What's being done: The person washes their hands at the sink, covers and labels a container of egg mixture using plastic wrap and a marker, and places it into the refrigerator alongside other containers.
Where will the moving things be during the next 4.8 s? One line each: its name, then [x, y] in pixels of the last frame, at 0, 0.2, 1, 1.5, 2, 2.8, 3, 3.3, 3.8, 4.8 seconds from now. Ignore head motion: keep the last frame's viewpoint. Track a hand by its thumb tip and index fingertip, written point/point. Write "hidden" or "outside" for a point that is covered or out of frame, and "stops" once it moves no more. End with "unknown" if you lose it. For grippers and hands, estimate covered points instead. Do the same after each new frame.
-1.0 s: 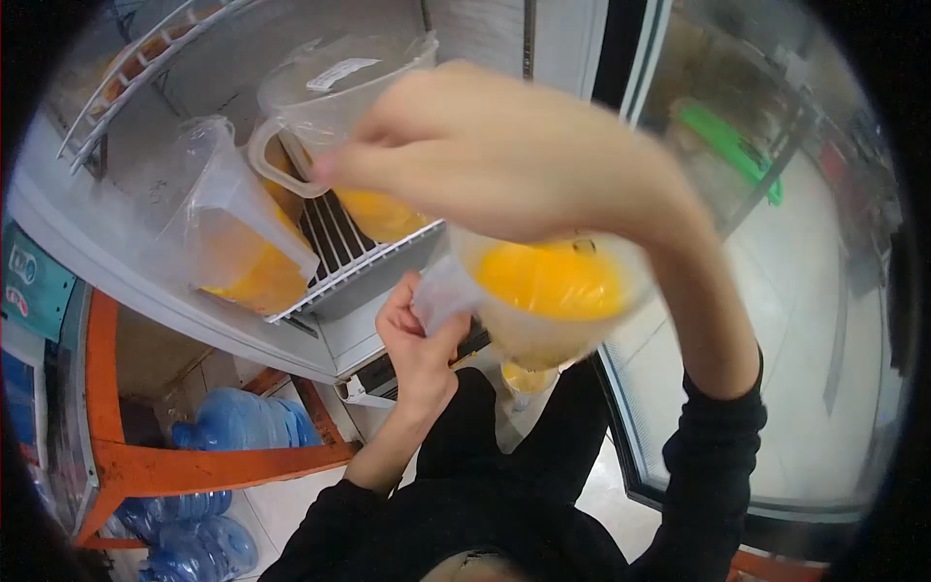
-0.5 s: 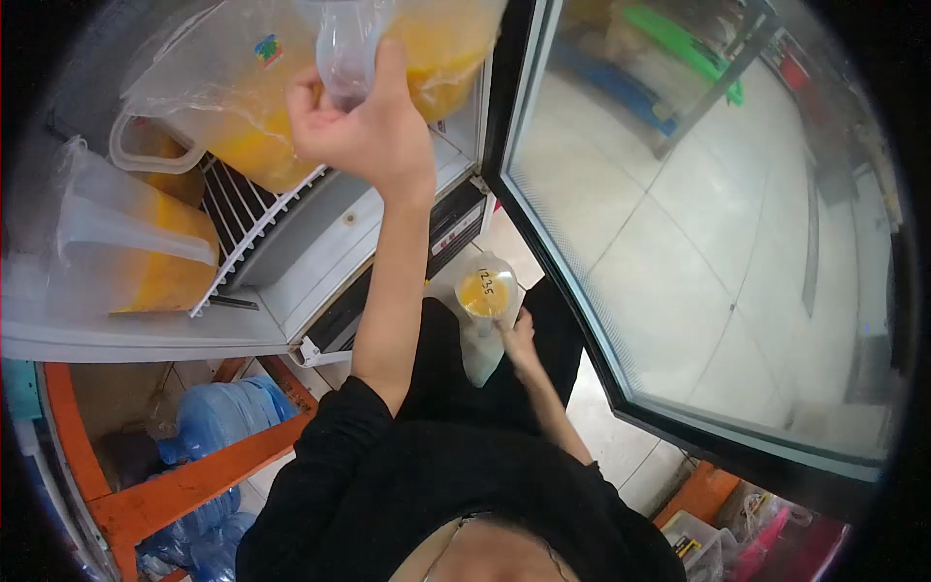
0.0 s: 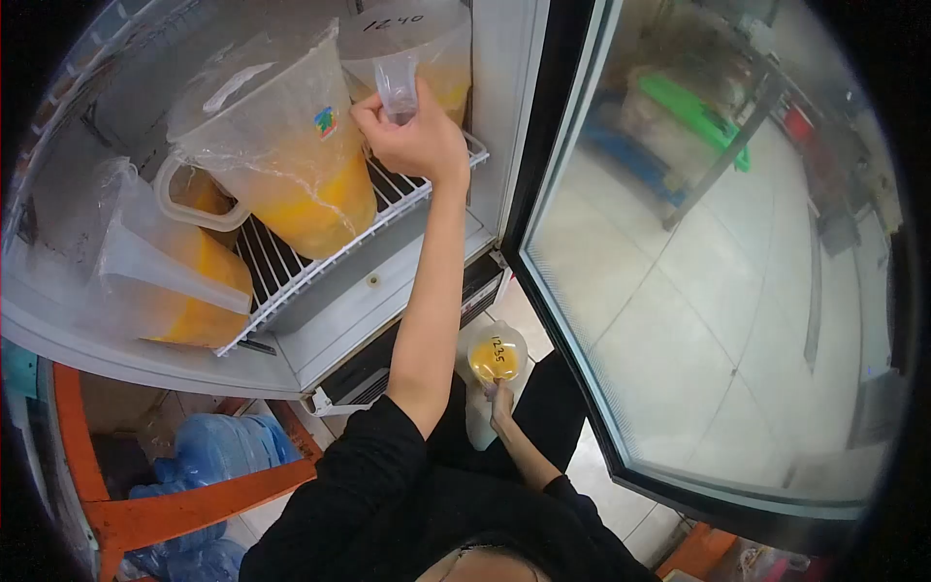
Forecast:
clear egg mixture pitcher marked 1240: [410, 61] [392, 54] [366, 41] hidden hidden hidden hidden hidden hidden hidden
clear egg mixture pitcher marked 1235: [496, 356] [501, 353] [504, 172] [420, 85] [373, 65] hidden hidden hidden hidden hidden
left hand: [417, 76]/[393, 96] [403, 63]/[378, 82] [371, 61]/[350, 74] [444, 223]/[396, 181] [503, 191]/[450, 147] outside outside outside [736, 501]/[723, 501] [819, 180]/[810, 190]
right hand: [499, 371]/[489, 374] [512, 361]/[500, 368] [657, 234]/[624, 234] outside/[479, 4] outside/[389, 14] unknown

